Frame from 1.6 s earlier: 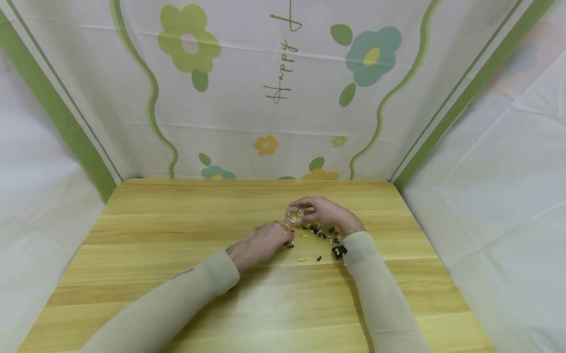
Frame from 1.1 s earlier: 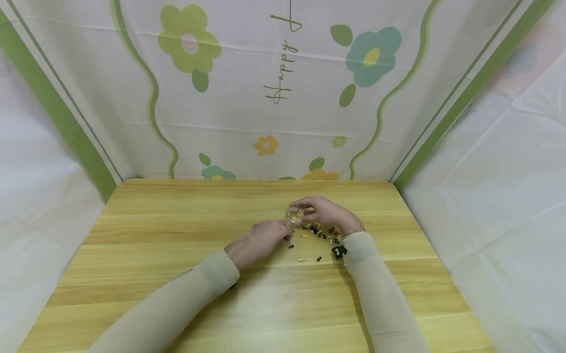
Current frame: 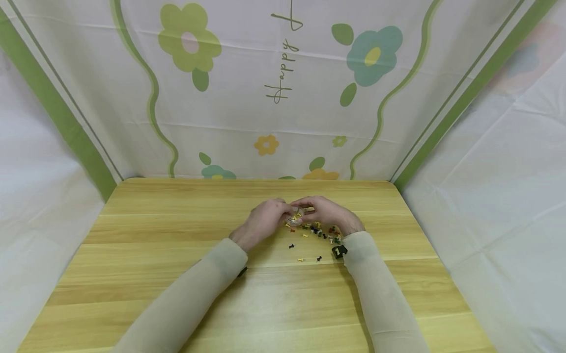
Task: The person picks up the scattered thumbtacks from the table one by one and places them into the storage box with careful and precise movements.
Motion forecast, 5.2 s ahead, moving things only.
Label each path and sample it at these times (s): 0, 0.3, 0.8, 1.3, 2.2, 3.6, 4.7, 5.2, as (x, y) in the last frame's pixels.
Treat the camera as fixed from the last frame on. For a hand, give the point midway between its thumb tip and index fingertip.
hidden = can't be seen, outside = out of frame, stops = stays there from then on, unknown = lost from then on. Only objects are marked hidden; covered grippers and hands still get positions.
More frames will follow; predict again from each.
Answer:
black thumbtack: (291, 246) (291, 246) (291, 246) (291, 246) (289, 232) hidden hidden hidden
left hand: (290, 218) (293, 217) (293, 225) (294, 244) (293, 236) (298, 228) (302, 260) (300, 260)

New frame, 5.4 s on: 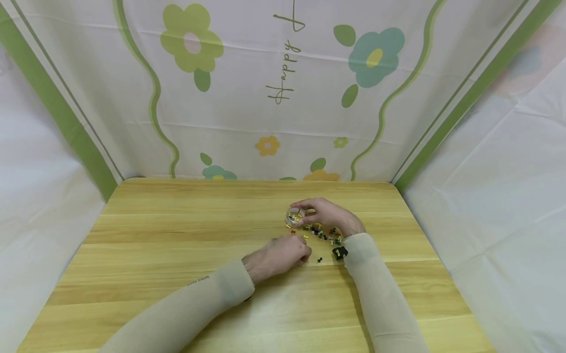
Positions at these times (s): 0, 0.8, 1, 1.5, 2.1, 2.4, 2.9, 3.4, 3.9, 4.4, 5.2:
left hand: (303, 264) (298, 234) (295, 224) (294, 217) (305, 235) (312, 249) (321, 263) (321, 263) (315, 258) (300, 236) (296, 218)

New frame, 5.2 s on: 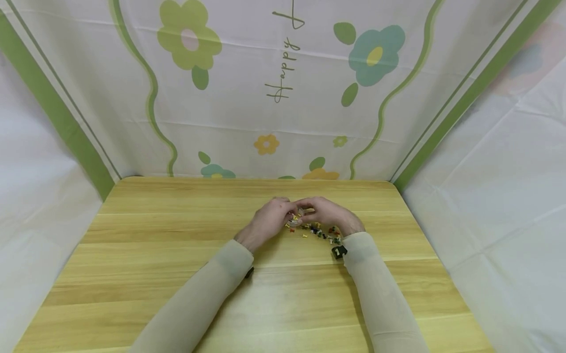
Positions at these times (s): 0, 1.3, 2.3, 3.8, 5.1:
left hand: (295, 217) (291, 236) (293, 217) (288, 230) (289, 217)

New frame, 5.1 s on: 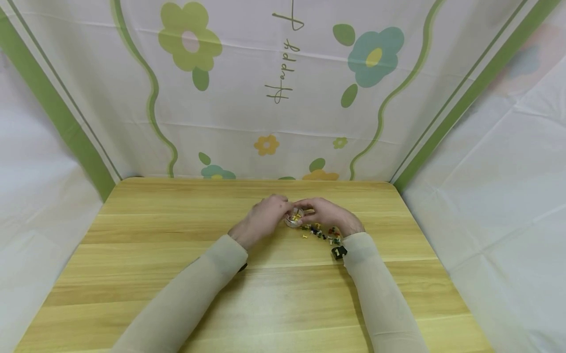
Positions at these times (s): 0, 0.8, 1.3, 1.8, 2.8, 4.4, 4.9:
small round clear storage box: (294, 218) (293, 218) (285, 222) (266, 236) stops
left hand: (289, 218) (292, 215) (281, 211) (260, 214) (265, 235) (264, 242) (264, 242)
right hand: (295, 216) (294, 216) (286, 220) (266, 234) (304, 236) unknown

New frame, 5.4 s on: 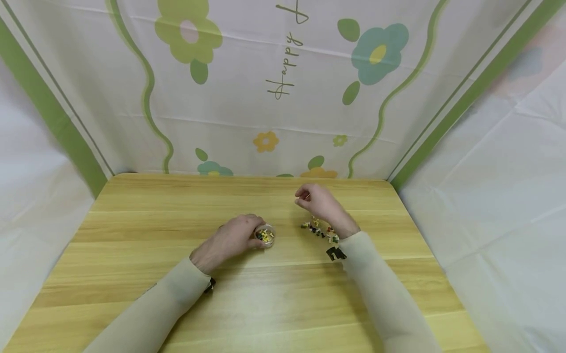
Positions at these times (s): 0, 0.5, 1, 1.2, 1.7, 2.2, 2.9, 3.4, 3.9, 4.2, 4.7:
white thumbtack: (306, 205) (306, 205) hidden hidden hidden (284, 216) hidden hidden hidden hidden hidden
right hand: (295, 201) (303, 200) (309, 206) (311, 206) (301, 209) (284, 217) (266, 238) (269, 235) (290, 216) (300, 212) (311, 214)

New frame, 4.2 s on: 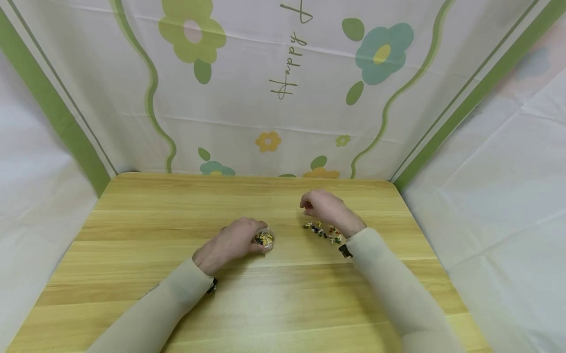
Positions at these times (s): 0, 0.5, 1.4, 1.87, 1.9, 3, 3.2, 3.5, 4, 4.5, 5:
white thumbtack: hidden hidden (298, 213) (281, 217) (280, 217) (279, 222) hidden hidden hidden hidden hidden
right hand: (303, 212) (313, 214) (298, 215) (280, 218) (279, 219) (278, 223) (286, 216) (295, 214) (303, 224) (304, 231) (299, 233)

